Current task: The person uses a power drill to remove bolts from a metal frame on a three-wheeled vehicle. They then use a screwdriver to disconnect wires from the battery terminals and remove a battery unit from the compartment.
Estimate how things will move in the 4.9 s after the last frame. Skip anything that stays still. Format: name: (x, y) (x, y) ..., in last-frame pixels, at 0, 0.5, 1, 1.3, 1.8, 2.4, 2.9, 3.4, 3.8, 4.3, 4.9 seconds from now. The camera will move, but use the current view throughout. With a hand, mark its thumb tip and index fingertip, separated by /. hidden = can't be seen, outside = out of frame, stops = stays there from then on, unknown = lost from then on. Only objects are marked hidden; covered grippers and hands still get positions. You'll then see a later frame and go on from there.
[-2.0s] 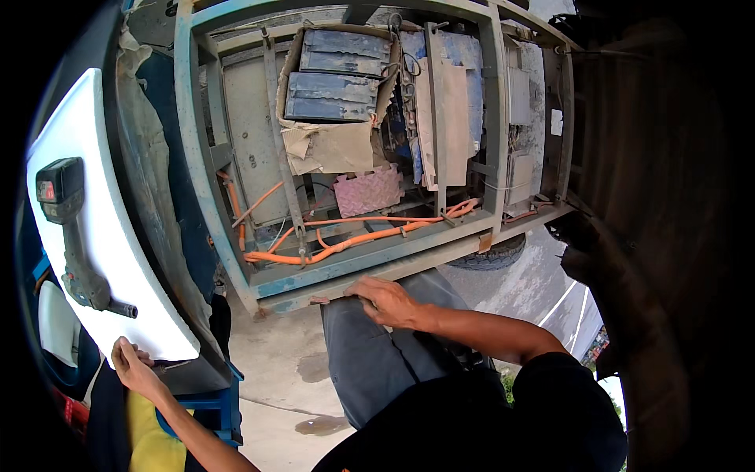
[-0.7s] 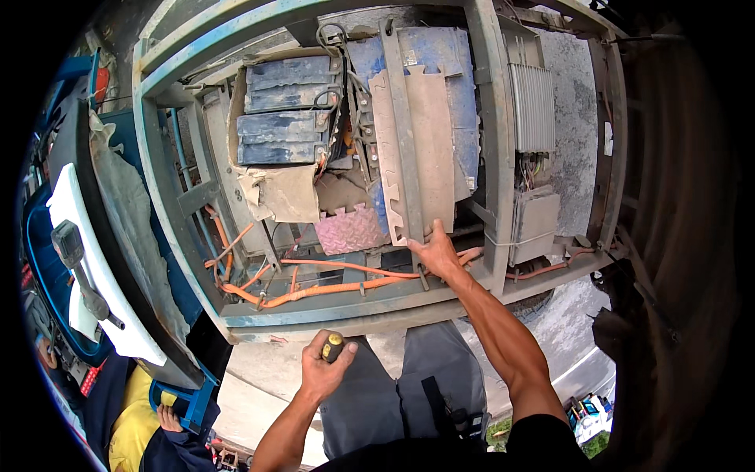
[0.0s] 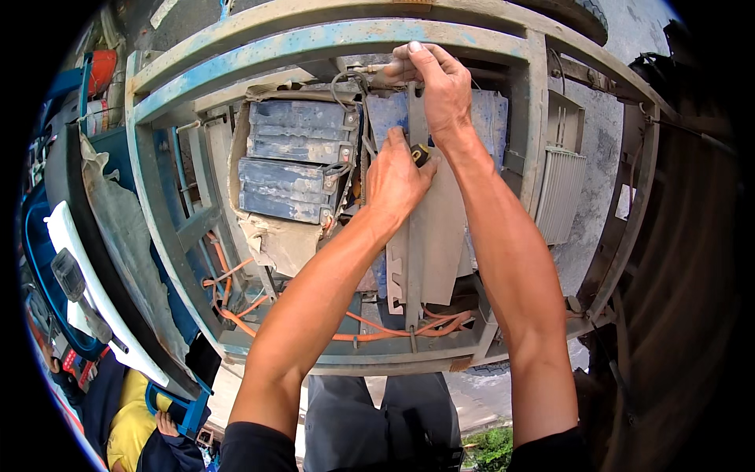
yellow and black screwdriver: (419, 155) (429, 155) (442, 156) (423, 248) (204, 288) (256, 316) (292, 332) (362, 319) (328, 290) (329, 292) (353, 320)
grey square metal bar: (415, 218) (414, 216) (427, 176) (432, 223) (278, 293) (317, 304) (314, 299) stops
beige foam mat piece: (432, 236) (432, 236) (440, 240) (446, 244) (320, 271) (317, 294) (306, 301) stops
blue printed cardboard cover: (486, 147) (486, 147) (486, 147) (486, 147) (486, 147) (486, 147) (467, 189) (462, 196) (467, 190) (492, 176) (441, 211)
left hand: (435, 161)/(404, 140) (434, 142)/(412, 129) (458, 166)/(427, 119) (439, 225)/(399, 166) (231, 268)/(224, 270) (247, 283)/(245, 294) (307, 331)/(304, 321) (372, 322)/(371, 302) (368, 290)/(374, 276) (366, 294)/(372, 282) (393, 357)/(404, 346)
right hand: (417, 49)/(400, 57) (398, 60)/(391, 74) (481, 84)/(469, 73) (518, 137)/(505, 118) (359, 332)/(363, 306) (345, 319)/(338, 306) (404, 253)/(404, 238) (429, 288)/(430, 275) (426, 255)/(426, 248) (473, 259)/(482, 259) (403, 328)/(402, 317)

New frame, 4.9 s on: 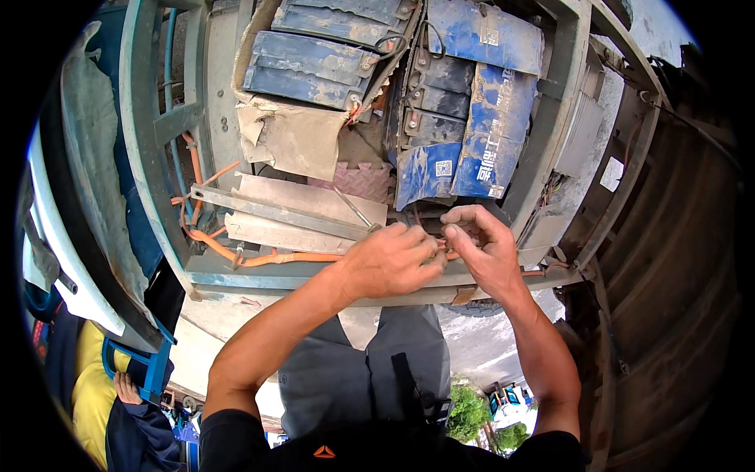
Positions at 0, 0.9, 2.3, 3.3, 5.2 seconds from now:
yellow and black screwdriver: (373, 227) (392, 123) (375, 105) (374, 109) (358, 109)
left hand: (418, 274)/(435, 258) (354, 103)/(349, 95) (374, 106)/(370, 96) (363, 105)/(361, 95) (364, 104)/(360, 93)
right hand: (448, 230)/(441, 221) (399, 149)/(396, 115) (389, 117)/(393, 108) (372, 138)/(363, 102) (353, 116)/(352, 99)

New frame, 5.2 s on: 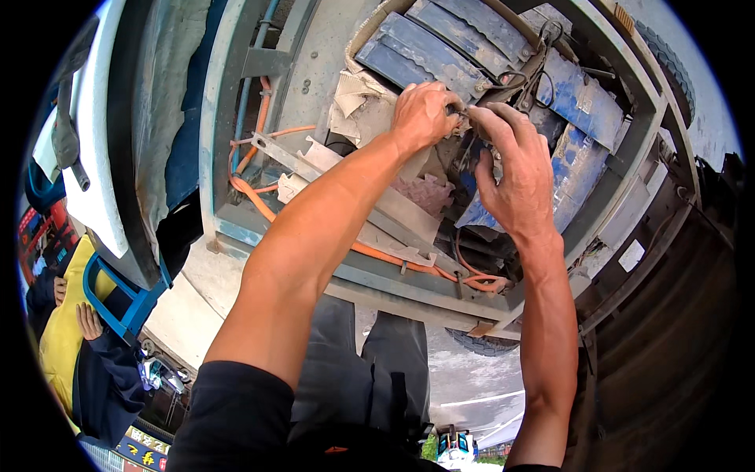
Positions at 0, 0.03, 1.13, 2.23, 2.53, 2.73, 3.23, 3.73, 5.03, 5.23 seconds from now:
yellow and black screwdriver: (481, 124) (483, 126) (498, 131) (521, 151) (520, 146) (516, 146) (513, 151) (514, 151) (492, 91) (512, 101)
left hand: (456, 121)/(454, 109) (456, 120)/(454, 107) (407, 126)/(408, 123) (412, 142)/(416, 151) (403, 191)/(389, 188) (395, 206)/(405, 196) (446, 105)/(442, 105) (445, 114)/(444, 105) (476, 95)/(476, 86) (484, 101)/(485, 90)
right hand: (473, 128)/(481, 113) (476, 134)/(483, 115) (503, 142)/(510, 122) (554, 173)/(563, 162) (542, 174)/(553, 162) (527, 173)/(539, 160) (523, 179)/(534, 166) (519, 179)/(532, 163) (511, 129)/(496, 105) (514, 111)/(512, 102)

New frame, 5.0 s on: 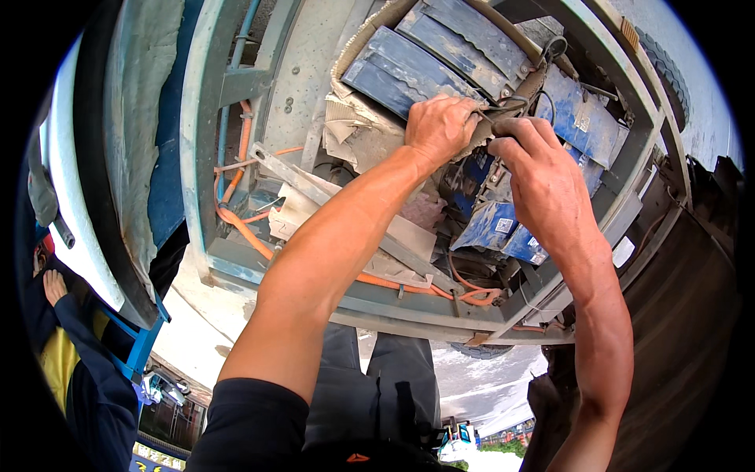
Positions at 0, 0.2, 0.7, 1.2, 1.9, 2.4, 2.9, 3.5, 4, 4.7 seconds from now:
yellow and black screwdriver: (500, 126) (518, 133) (504, 136) (511, 133) (522, 129) (520, 120) (519, 117) (515, 119) (598, 117) (560, 98)
left hand: (476, 116)/(476, 106) (484, 122)/(485, 110) (477, 122)/(484, 112) (479, 122)/(480, 110) (479, 117)/(478, 105) (483, 118)/(480, 108) (479, 118)/(479, 108) (478, 118)/(473, 113) (387, 75)/(383, 76) (302, 82)/(301, 84)
right hand: (518, 167)/(504, 143) (521, 146)/(518, 133) (506, 151)/(502, 138) (515, 144)/(507, 104) (519, 133)/(530, 116) (525, 133)/(530, 108) (526, 134)/(527, 107) (518, 136)/(525, 106) (616, 131)/(630, 120) (563, 98)/(571, 88)

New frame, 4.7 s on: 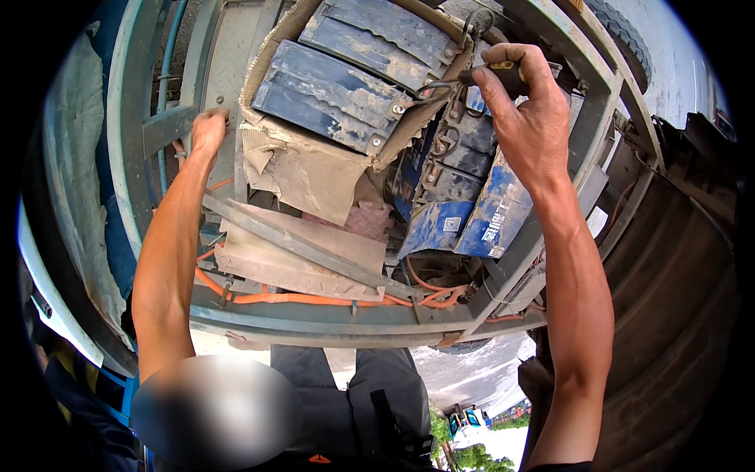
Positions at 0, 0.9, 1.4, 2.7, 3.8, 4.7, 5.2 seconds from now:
yellow and black screwdriver: (478, 76) (453, 91) (474, 87) (469, 84) (505, 107) (456, 162) (557, 123)
short black jumper cable: (434, 91) (434, 91) (434, 91) (434, 91) (427, 114) (223, 114) (223, 114)
left hand: (225, 110)/(226, 112) (387, 77)/(400, 63) (422, 91)/(429, 77) (423, 88)/(423, 80) (414, 82)/(414, 72) (213, 141)/(208, 137) (240, 143)/(235, 119)
right hand: (482, 74)/(491, 60) (483, 106)/(468, 95) (474, 89)/(478, 67) (469, 101)/(474, 74) (517, 132)/(542, 106) (508, 185)/(521, 164) (570, 147)/(581, 135)

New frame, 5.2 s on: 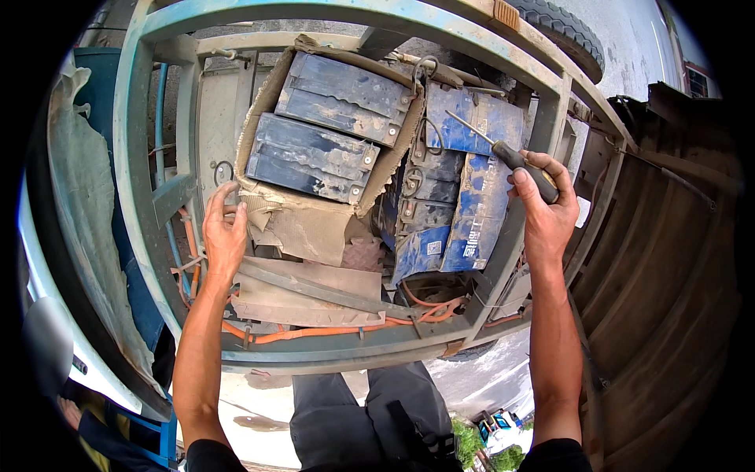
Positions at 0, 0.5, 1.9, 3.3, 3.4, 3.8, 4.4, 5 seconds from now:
yellow and black screwdriver: (503, 151) (512, 114) (464, 100) (476, 77) (477, 84) (482, 87) (471, 81) (475, 84)
left hand: (242, 205)/(233, 184) (445, 119)/(439, 95) (381, 81)/(401, 48) outside outside outside outside (434, 89)/(444, 77)
right hand: (516, 170)/(526, 155) (514, 130)/(524, 117) (465, 106)/(461, 104) (471, 76)/(479, 71) (472, 91)/(474, 75) (474, 96)/(470, 66) (469, 84)/(469, 68) (481, 97)/(482, 75)

